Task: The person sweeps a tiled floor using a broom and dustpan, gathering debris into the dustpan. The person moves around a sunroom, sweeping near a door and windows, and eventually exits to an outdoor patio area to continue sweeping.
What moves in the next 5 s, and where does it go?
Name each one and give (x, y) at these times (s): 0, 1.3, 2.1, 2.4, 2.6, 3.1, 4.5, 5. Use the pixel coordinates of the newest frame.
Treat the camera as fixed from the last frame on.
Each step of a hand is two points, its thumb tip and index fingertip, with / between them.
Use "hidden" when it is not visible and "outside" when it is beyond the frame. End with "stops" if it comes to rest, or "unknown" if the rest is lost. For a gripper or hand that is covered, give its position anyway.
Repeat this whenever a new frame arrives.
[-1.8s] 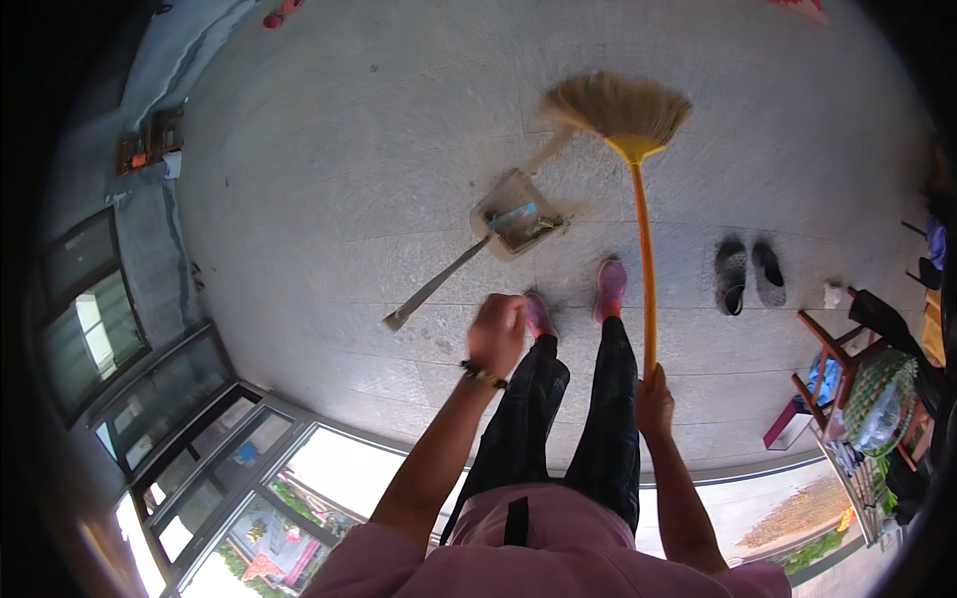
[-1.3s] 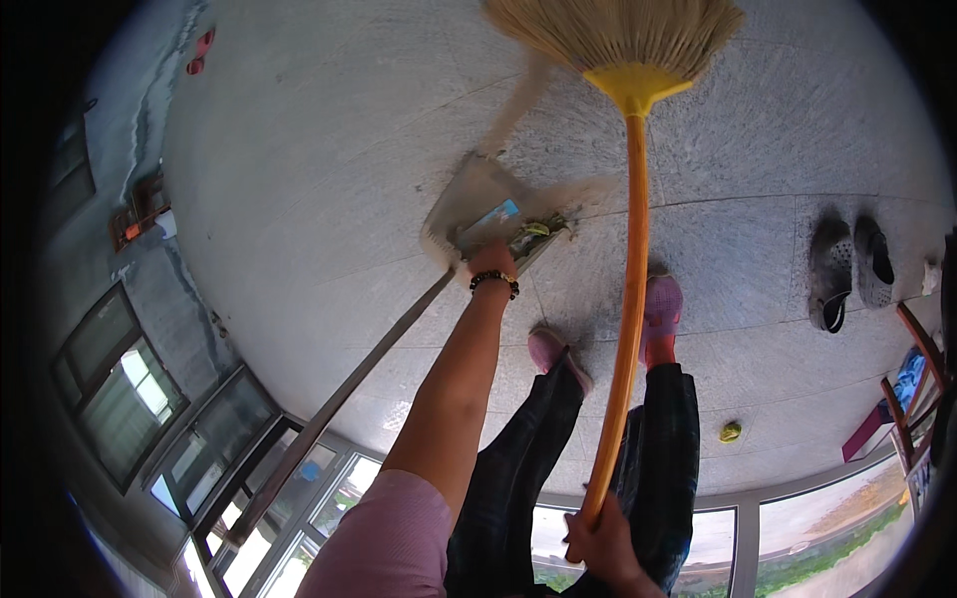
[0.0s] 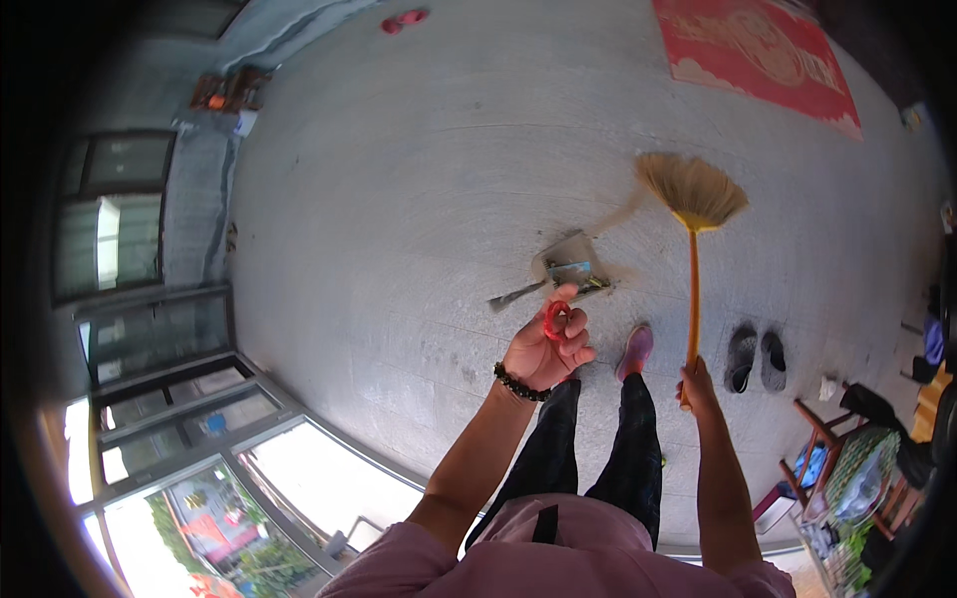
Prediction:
straw broom with orange handle: (694, 236) hidden hidden hidden hidden hidden outside outside
small red plastic clip: (556, 320) outside outside outside outside outside outside outside
left hand: (543, 316)/(569, 299) outside outside outside outside outside (749, 545)/(758, 527) (774, 530)/(776, 515)
right hand: (683, 369)/(687, 362) (541, 491)/(554, 492) (531, 534)/(541, 535) (553, 554)/(561, 554) (577, 568)/(584, 568) (591, 573)/(598, 572) outside outside

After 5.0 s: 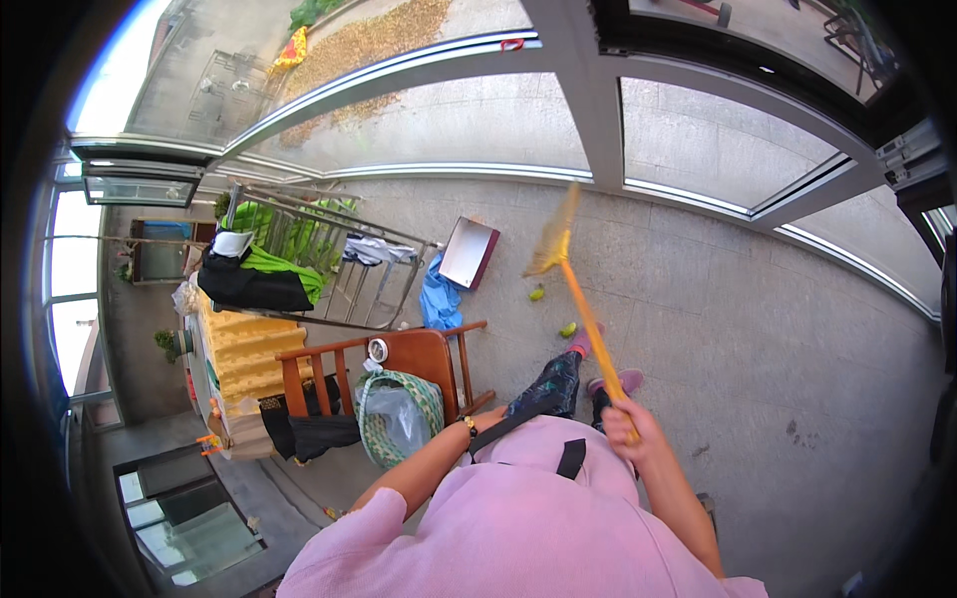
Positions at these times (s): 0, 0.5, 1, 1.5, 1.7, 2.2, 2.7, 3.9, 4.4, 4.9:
straw broom with orange handle: (565, 268) (624, 286) (705, 395) (682, 296) (754, 321) (773, 479) (748, 527) outside (533, 586) (643, 579)
long-handled gray dustpan: (706, 511) (706, 511) (706, 511) (706, 511) (706, 511) (706, 511) (706, 511) (706, 511) (689, 517) (723, 498)
left hand: (516, 418)/(516, 412) (491, 400)/(496, 397) (516, 382)/(515, 378) (499, 377)/(487, 365) (490, 383)/(470, 368) (562, 375)/(574, 355) (682, 385)/(686, 375) (723, 597)/outside (722, 575)/(725, 570) (755, 562)/(759, 555)
right hand: (621, 398)/(623, 407) (654, 369)/(646, 370) (642, 496)/(649, 490) (673, 351)/(667, 353) (736, 381)/(730, 381) (714, 515)/(711, 513) (664, 550)/(669, 541) outside/(540, 597) (546, 566)/(545, 564) (613, 560)/(613, 557)

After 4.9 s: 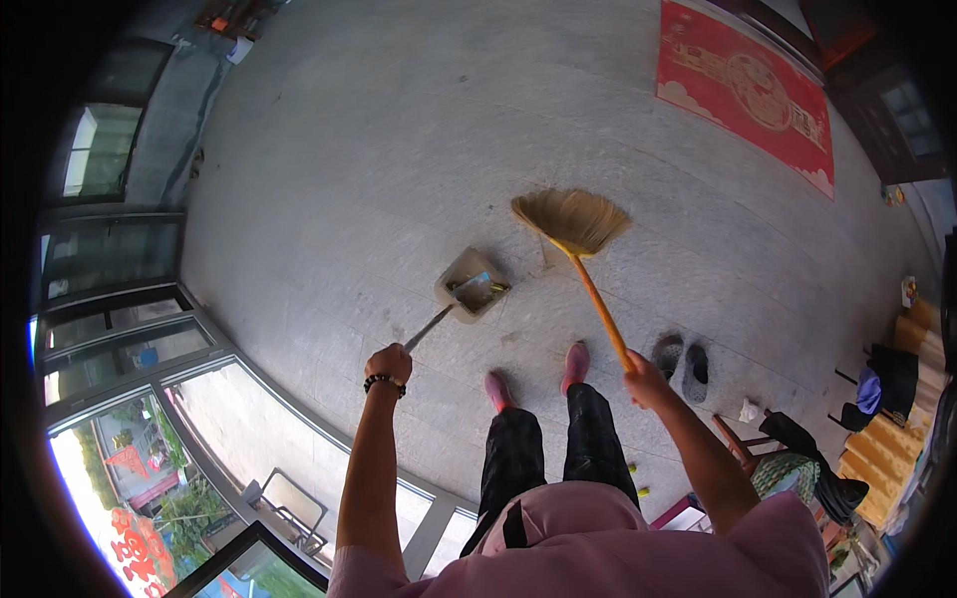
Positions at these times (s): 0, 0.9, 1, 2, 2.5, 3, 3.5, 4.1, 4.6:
straw broom with orange handle: (577, 262) (471, 321) (462, 324) (438, 321) (585, 338) (392, 399) (536, 443) (305, 390) (327, 348)
long-handled gray dustpan: (471, 286) (455, 271) (454, 270) (447, 300) (441, 317) (442, 321) (412, 332) (377, 423) (395, 409)
left hand: (404, 353)/(402, 353) (407, 308)/(405, 310) (407, 310)/(405, 310) (375, 348)/(376, 348) (362, 376)/(362, 374) (369, 383)/(368, 383) (334, 452)/(341, 452) (346, 517)/(350, 512) (367, 504)/(368, 499)
right hand: (631, 379)/(631, 356) (541, 438)/(547, 407) (543, 446)/(549, 415) (537, 471)/(546, 440) (567, 423)/(573, 413) (476, 522)/(483, 500) (539, 535)/(553, 524) (338, 419)/(344, 424) (378, 454)/(386, 427)

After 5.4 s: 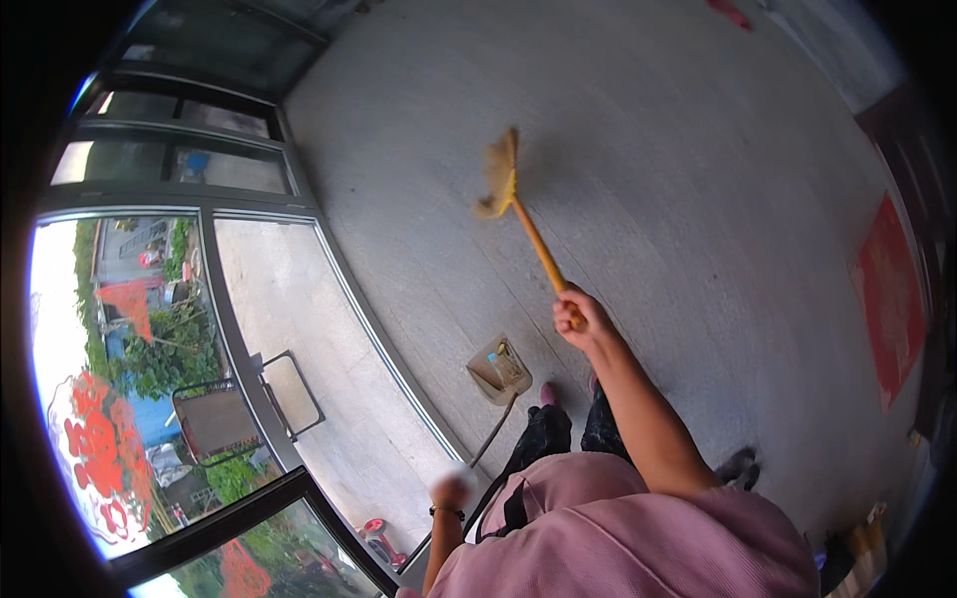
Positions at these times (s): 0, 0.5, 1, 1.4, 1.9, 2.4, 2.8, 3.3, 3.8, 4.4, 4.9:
straw broom with orange handle: (517, 203) (753, 273) (638, 189) (467, 85) (805, 246) (795, 184) (644, 36) (850, 184) (808, 129) outside (871, 181)
long-handled gray dustpan: (501, 372) (509, 321) (507, 273) (487, 244) (519, 209) (576, 165) (597, 142) (619, 127) (633, 68) (613, 65) (649, 61)
left hand: (455, 480)/(457, 474) (462, 423)/(464, 419) (432, 366)/(436, 367) (429, 329)/(428, 332) (445, 260)/(454, 272) (474, 221)/(490, 228) (514, 184)/(531, 192) (542, 128)/(550, 139) (552, 64)/(562, 74) (559, 71)/(565, 76) (597, 47)/(605, 50)
right hand: (566, 296)/(567, 293) (721, 400)/(728, 388) (594, 257)/(598, 257) (531, 153)/(533, 153) (758, 320)/(762, 319) (758, 211)/(758, 217) (690, 90)/(691, 94) (825, 241)/(828, 244) (782, 151)/(778, 154) (749, 27)/(743, 31) (851, 176)/(847, 174)

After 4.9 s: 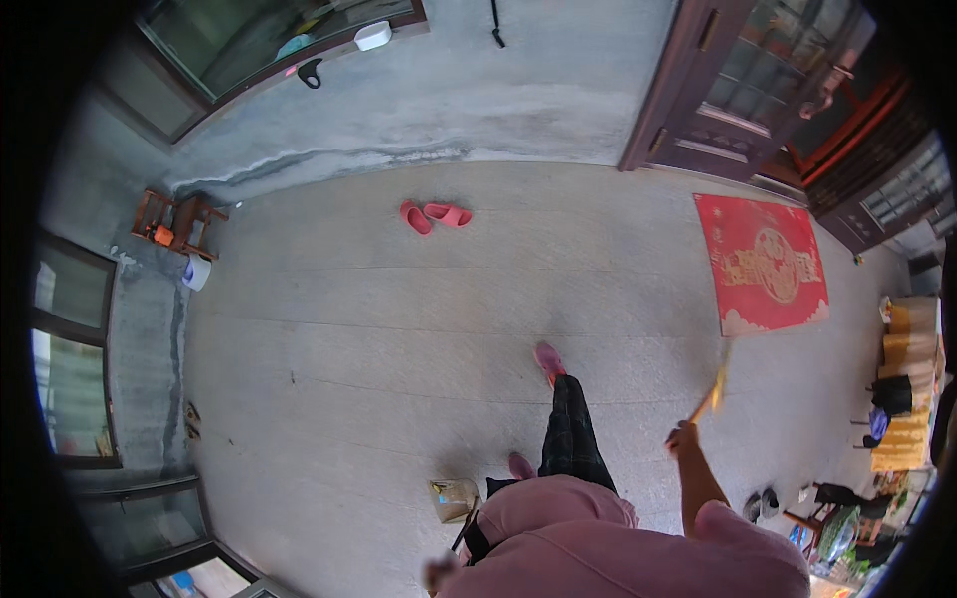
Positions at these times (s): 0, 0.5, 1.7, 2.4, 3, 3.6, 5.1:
straw broom with orange handle: (713, 393) (687, 272) (522, 173) (371, 375) (422, 289) (286, 451) (235, 300)
long-handled gray dustpan: (455, 499) (448, 408) (451, 453) (439, 465) (435, 483) (448, 497) (327, 421)
left hand: (424, 551)/(433, 554) (432, 530)/(441, 532) (487, 543)/(496, 542) (478, 558)/(486, 557) (491, 534)/(497, 531) (506, 533)/(510, 528) (359, 483)/(362, 480)
right hand: (688, 418)/(683, 426) (669, 286)/(672, 287) (602, 240)/(598, 228) (434, 389)/(432, 385) (459, 314)/(462, 311) (325, 429)/(324, 429) (284, 298)/(285, 287)

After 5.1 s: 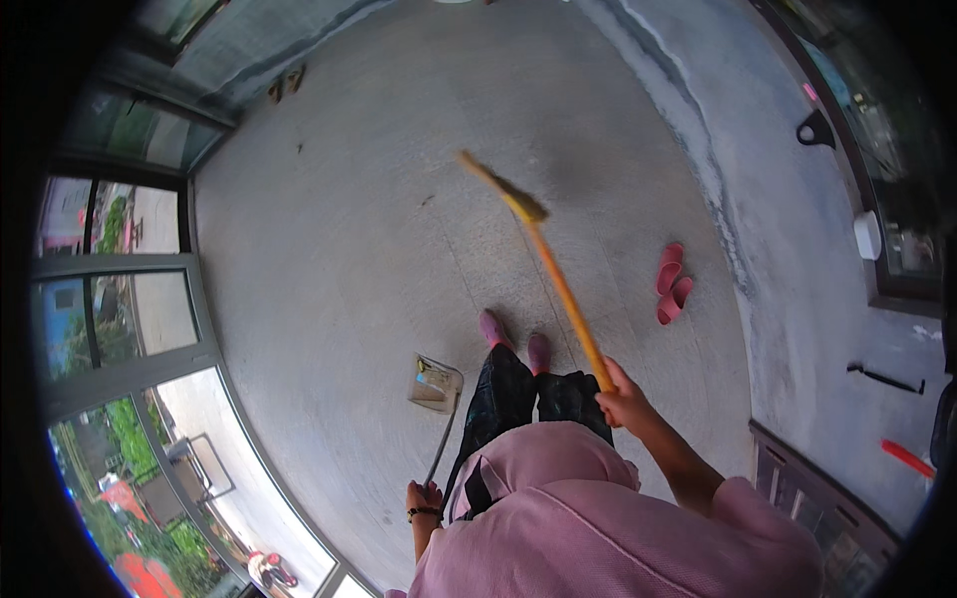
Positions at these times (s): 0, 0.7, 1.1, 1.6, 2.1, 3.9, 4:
straw broom with orange handle: (532, 226) (461, 209) (395, 193) (705, 216) (569, 72) (365, 74) (409, 45)
long-handled gray dustpan: (437, 386) (392, 330) (384, 335) (415, 285) (436, 184) (366, 236) (373, 237)
left hand: (413, 482)/(420, 488) (356, 438)/(363, 445) (352, 416)/(359, 422) (358, 359)/(365, 365) (390, 299)/(399, 304) (377, 304)/(384, 303) (377, 302)/(384, 301)
right hand: (599, 397)/(604, 357) (456, 291)/(460, 282) (476, 274)/(470, 264) (670, 257)/(675, 255) (560, 132)/(565, 124) (484, 66)/(479, 65) (503, 58)/(500, 56)

